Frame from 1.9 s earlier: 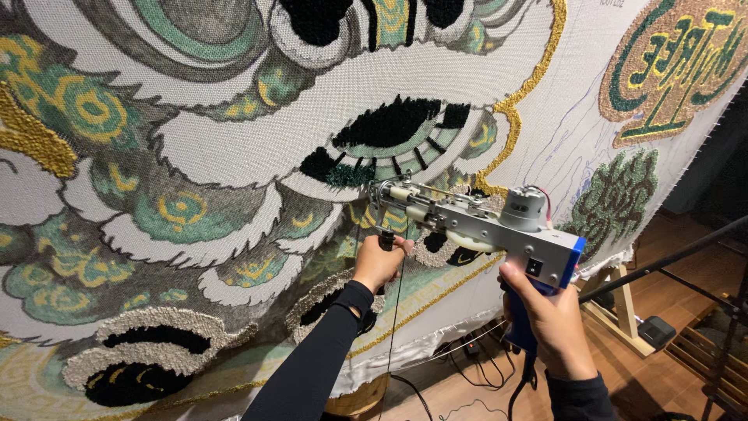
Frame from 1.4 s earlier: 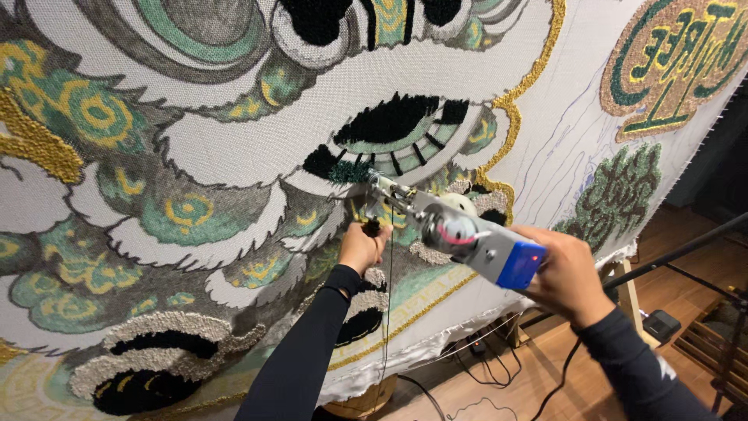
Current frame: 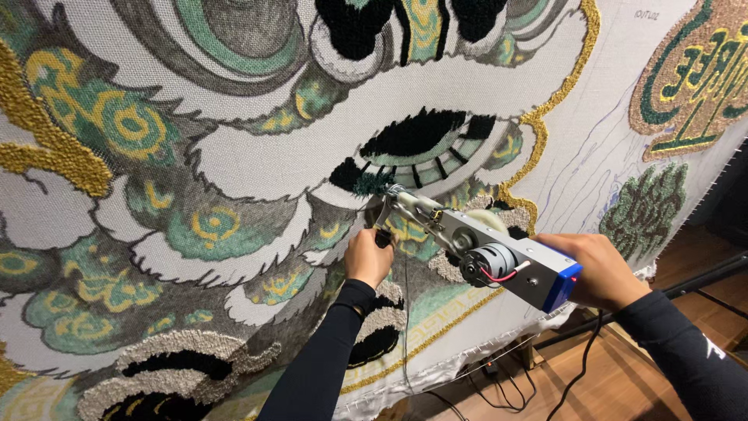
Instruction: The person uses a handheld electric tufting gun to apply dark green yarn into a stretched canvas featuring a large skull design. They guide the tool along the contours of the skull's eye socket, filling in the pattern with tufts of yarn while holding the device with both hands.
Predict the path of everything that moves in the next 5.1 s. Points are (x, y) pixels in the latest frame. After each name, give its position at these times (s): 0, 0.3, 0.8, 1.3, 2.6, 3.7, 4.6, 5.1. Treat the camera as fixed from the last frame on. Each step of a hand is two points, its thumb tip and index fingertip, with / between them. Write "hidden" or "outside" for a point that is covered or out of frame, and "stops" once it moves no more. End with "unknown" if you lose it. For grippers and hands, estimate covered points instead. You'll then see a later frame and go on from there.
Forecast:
silver and blue tufting gun: (477, 246) (476, 245) (477, 243) (475, 243) (472, 243) (467, 240) (470, 243) (555, 247)
left hand: (395, 238)/(384, 248) (392, 237)/(384, 247) (394, 234)/(382, 245) (393, 234)/(380, 248) (391, 234)/(381, 249) (388, 233)/(377, 245) (389, 236)/(380, 247) (456, 255)/(464, 254)
right hand: (541, 274)/(534, 242) (538, 276)/(530, 242) (533, 275)/(527, 242) (530, 277)/(525, 245) (532, 282)/(525, 247) (530, 279)/(521, 245) (524, 287)/(519, 251) (592, 303)/(594, 279)

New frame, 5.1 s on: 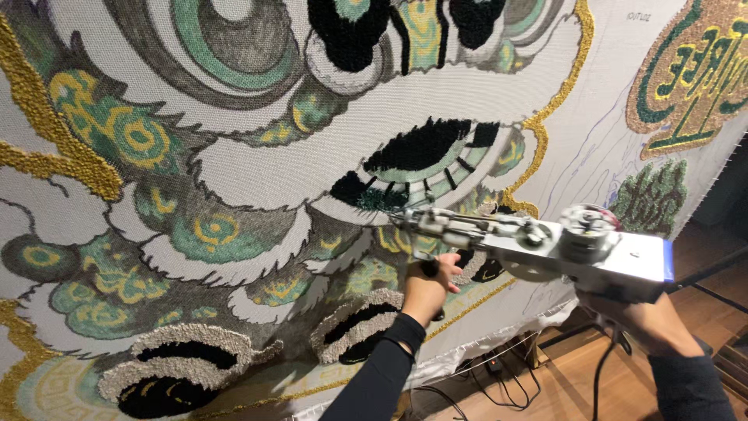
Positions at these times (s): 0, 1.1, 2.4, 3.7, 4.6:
silver and blue tufting gun: (549, 248) (566, 275) (554, 266) (549, 273) (551, 264)
left hand: (452, 256)/(461, 256) (469, 270)/(463, 260) (456, 268)/(462, 271) (464, 271)/(466, 279) (466, 246)/(473, 267)
right hand: (586, 303)/(588, 280) (591, 336)/(595, 346) (581, 323)/(578, 334) (616, 309)/(549, 313) (640, 305)/(548, 304)

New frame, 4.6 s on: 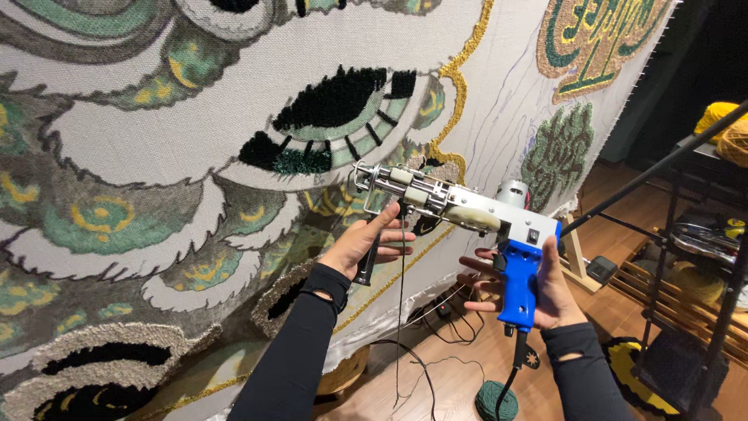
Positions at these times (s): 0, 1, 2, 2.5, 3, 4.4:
silver and blue tufting gun: (477, 214) (489, 200) (475, 204) (469, 204) (459, 206) (421, 208)
left hand: (392, 207)/(406, 228) (408, 228)/(412, 236) (395, 233)/(394, 240) (387, 228)/(392, 231) (383, 223)/(387, 228) (350, 207)/(338, 233)
right hand: (555, 240)/(478, 253) (571, 226)/(502, 236) (550, 237)/(493, 245) (538, 237)/(486, 244) (524, 240)/(474, 248) (428, 255)/(425, 264)

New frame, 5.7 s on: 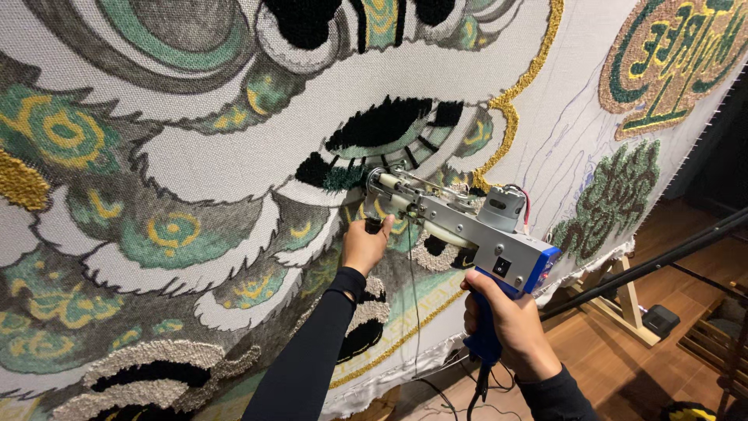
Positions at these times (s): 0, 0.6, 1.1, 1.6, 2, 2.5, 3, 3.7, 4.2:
silver and blue tufting gun: (470, 229) (472, 227) (473, 226) (478, 225) (511, 232) (543, 244) (523, 255) (511, 249) (494, 241)
left hand: (393, 217)/(381, 243) (396, 213)/(381, 241) (395, 211)/(382, 239) (404, 217)/(393, 222) (430, 231)/(430, 227) (453, 246)/(452, 248) (443, 254)/(439, 252) (436, 251)/(434, 253) (427, 242)/(422, 239)
right hand: (473, 274)/(468, 287) (475, 270)/(470, 284) (477, 270)/(470, 284) (488, 270)/(479, 279) (542, 279)/(525, 288) (576, 299)/(551, 305) (553, 306)/(522, 303) (541, 304)/(512, 300) (518, 293)/(511, 304)

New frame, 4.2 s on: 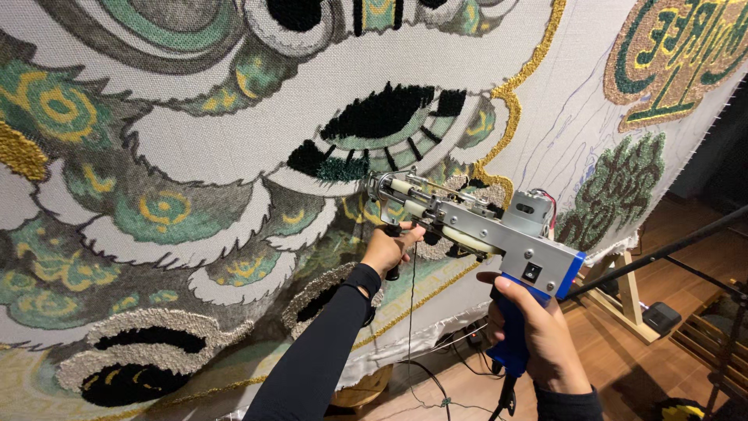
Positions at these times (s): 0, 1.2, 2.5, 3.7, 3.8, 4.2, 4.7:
silver and blue tufting gun: (486, 232) (469, 223) (469, 213) (505, 225) (513, 227) (536, 235) (514, 244)
left hand: (421, 231)/(417, 228) (402, 215)/(397, 210) (401, 206)/(397, 201) (431, 225)/(423, 214) (436, 230)/(434, 226) (446, 240)/(442, 240) (439, 248)/(438, 244)
right hand: (502, 283)/(496, 294) (468, 264)/(459, 274) (471, 251)/(460, 266) (532, 276)/(518, 285) (542, 283)/(515, 279) (570, 296)/(530, 281) (545, 295)/(509, 289)

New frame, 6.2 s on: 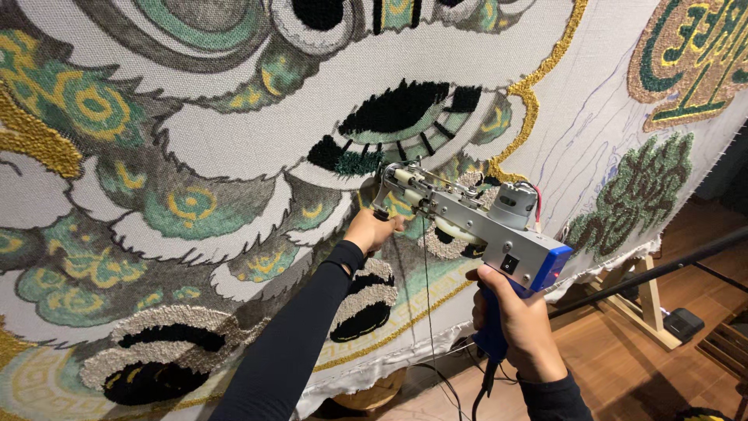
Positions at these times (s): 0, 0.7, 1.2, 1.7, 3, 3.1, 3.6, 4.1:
silver and blue tufting gun: (479, 227) (479, 222) (486, 214) (489, 215) (570, 231) (563, 232) (538, 234) (526, 230)
left hand: (402, 217)/(399, 227) (402, 209)/(396, 222) (404, 203)/(399, 218) (407, 202)/(402, 216) (473, 238)/(475, 235) (468, 234)/(471, 233) (454, 245)/(454, 253) (450, 240)/(446, 241)
right hand: (484, 269)/(475, 279) (482, 262)/(473, 275) (487, 257)/(476, 271) (491, 257)/(480, 270) (610, 285)/(571, 288) (600, 287)/(569, 294) (572, 283)/(554, 299) (557, 274)/(534, 290)

